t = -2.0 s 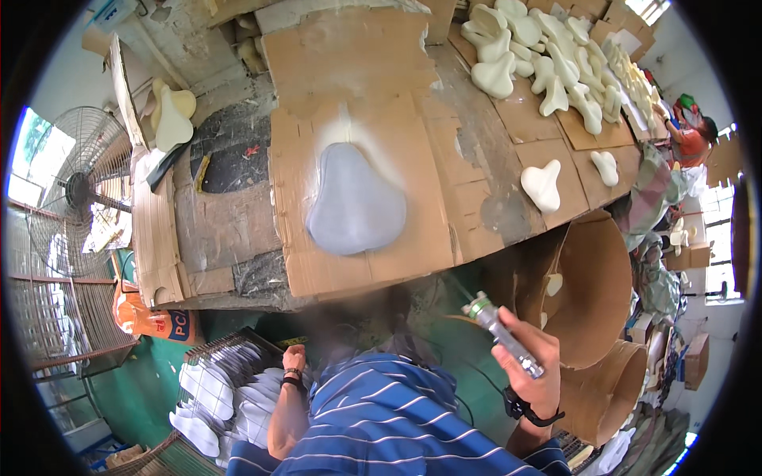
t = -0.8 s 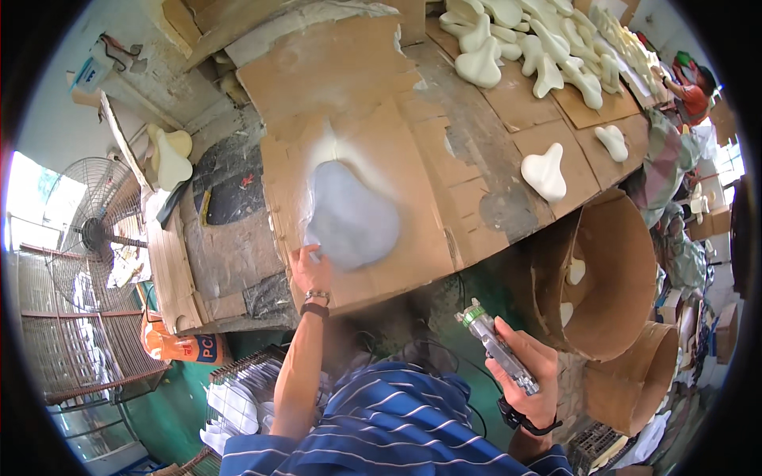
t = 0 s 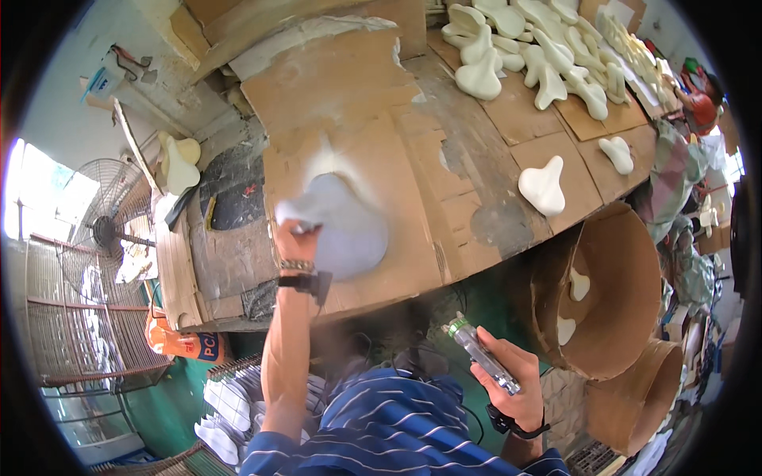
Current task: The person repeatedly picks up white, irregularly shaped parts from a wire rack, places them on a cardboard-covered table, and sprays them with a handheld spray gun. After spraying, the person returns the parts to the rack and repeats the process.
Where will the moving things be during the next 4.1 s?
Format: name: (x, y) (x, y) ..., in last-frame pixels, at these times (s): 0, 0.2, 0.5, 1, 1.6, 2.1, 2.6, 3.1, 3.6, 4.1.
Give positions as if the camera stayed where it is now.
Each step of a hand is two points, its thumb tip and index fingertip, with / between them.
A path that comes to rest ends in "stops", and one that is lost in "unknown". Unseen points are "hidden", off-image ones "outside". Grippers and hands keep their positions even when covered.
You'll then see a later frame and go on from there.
metal spray gun with green collar: (480, 353) (466, 349) (430, 351) (327, 397) (269, 417) (282, 417) (375, 398) (404, 372) (433, 371) (394, 364)
gray-white fabric saddle cover: (332, 217) (258, 185) (205, 303) (220, 460) outside outside hidden hidden hidden hidden
left hand: (292, 222)/(292, 209) (222, 215)/(217, 192) (196, 344)/(186, 321) (240, 469)/(228, 459) outside (267, 402)/(269, 395) (315, 383)/(318, 378) (312, 379)/(313, 376) (318, 387)/(318, 384) (313, 377)/(313, 373)
right hand: (473, 369)/(480, 330) (464, 364)/(463, 327) (435, 365)/(419, 333) (334, 406)/(316, 388) (276, 418)/(259, 412) (291, 425)/(271, 409) (377, 409)/(368, 378) (404, 384)/(400, 348) (432, 388)/(429, 351) (394, 379)/(390, 342)

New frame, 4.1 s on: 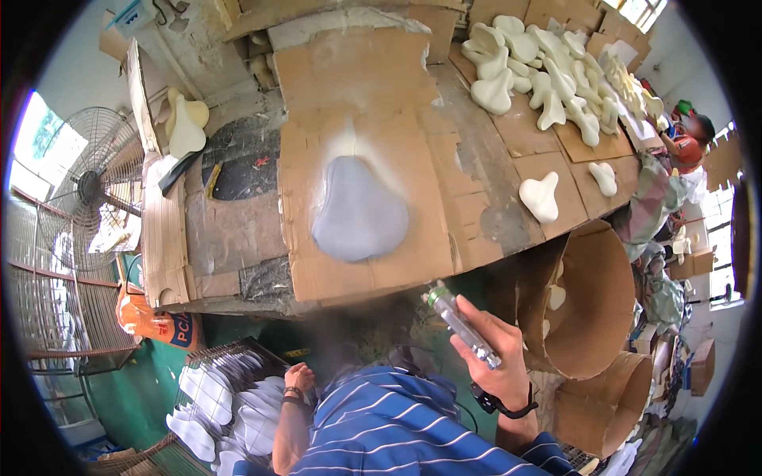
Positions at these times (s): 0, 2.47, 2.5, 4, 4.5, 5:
metal spray gun with green collar: (461, 324) (500, 347) (501, 349) (495, 346) (476, 341) (402, 311)
gray-white fabric saddle cover: (360, 214) (360, 214) (360, 214) (362, 211) (339, 187) (244, 362)
left hand: (305, 366)/(304, 363) (317, 297)/(316, 294) (319, 289)/(318, 287) (334, 245)/(327, 232) (310, 204)/(311, 195) (244, 380)/(238, 358)
right hand: (456, 341)/(461, 300) (488, 367)/(492, 332) (493, 367)/(498, 332) (489, 360)/(497, 325) (470, 356)/(473, 322) (408, 325)/(404, 313)

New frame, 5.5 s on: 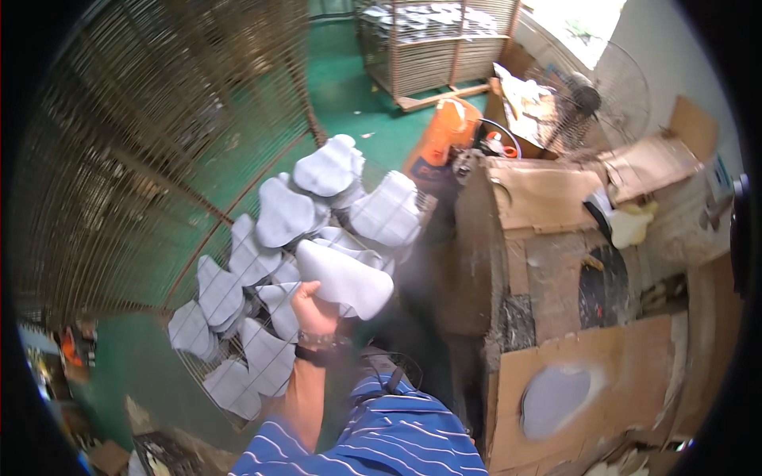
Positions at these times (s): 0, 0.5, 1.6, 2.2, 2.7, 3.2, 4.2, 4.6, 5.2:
metal spray gun with green collar: (478, 417) (480, 398) outside outside outside outside outside outside outside
gray-white fabric saddle cover: (344, 278) (223, 223) hidden hidden hidden hidden hidden hidden hidden
left hand: (313, 283)/(320, 263) (203, 242)/(203, 230) (388, 328)/(383, 328) (424, 333)/(425, 329) (393, 334)/(394, 331) (419, 336)/(420, 331) outside outside (502, 468)/(532, 462)
right hand: (450, 433)/(454, 435) (468, 406)/(471, 405) outside outside outside outside outside outside outside

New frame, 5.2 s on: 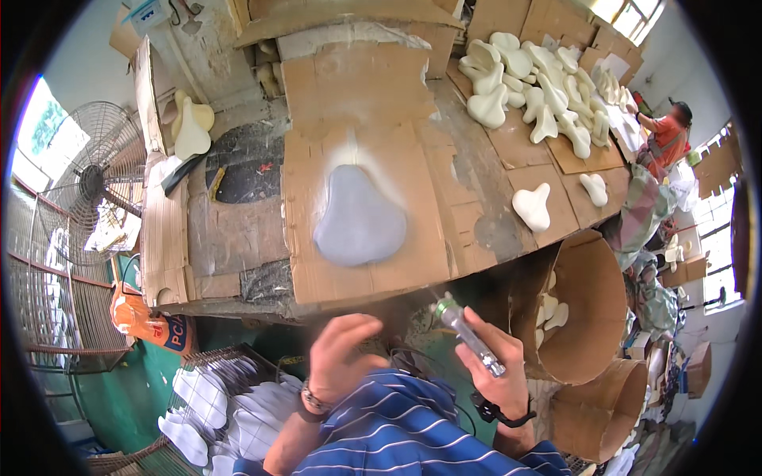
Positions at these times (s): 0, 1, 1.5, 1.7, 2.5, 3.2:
metal spray gun with green collar: (468, 336) (504, 350) (492, 356) (513, 353) (504, 336) (427, 332)
gray-white fabric saddle cover: (360, 220) (360, 220) (360, 220) (360, 220) (369, 217) (266, 238)
left hand: (387, 361)/(378, 327) (304, 359)/(305, 357) (316, 285)/(314, 280) (327, 260)/(319, 255) (335, 251)/(328, 239) (229, 266)/(223, 234)
right hand: (459, 355)/(464, 316) (503, 356)/(509, 319) (490, 370)/(493, 334) (509, 366)/(516, 330) (497, 350)/(505, 315) (431, 345)/(425, 320)

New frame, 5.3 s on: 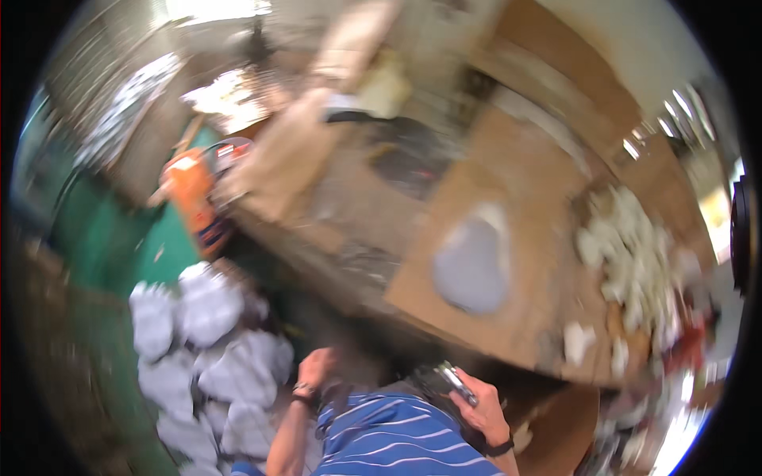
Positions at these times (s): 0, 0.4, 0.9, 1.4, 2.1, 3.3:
metal spray gun with green collar: (457, 384) (549, 396) (553, 388) (538, 411) (549, 401) (535, 413)
left hand: (330, 355)/(328, 353) (306, 364)/(306, 366) (316, 350)/(317, 357) (318, 356)/(317, 362) (322, 354)/(320, 360) (327, 345)/(327, 349)
right hand: (453, 396)/(458, 371) (539, 402)/(558, 381) (542, 397)/(564, 371) (528, 422)/(546, 395) (539, 409)/(558, 384) (525, 421)/(545, 395)

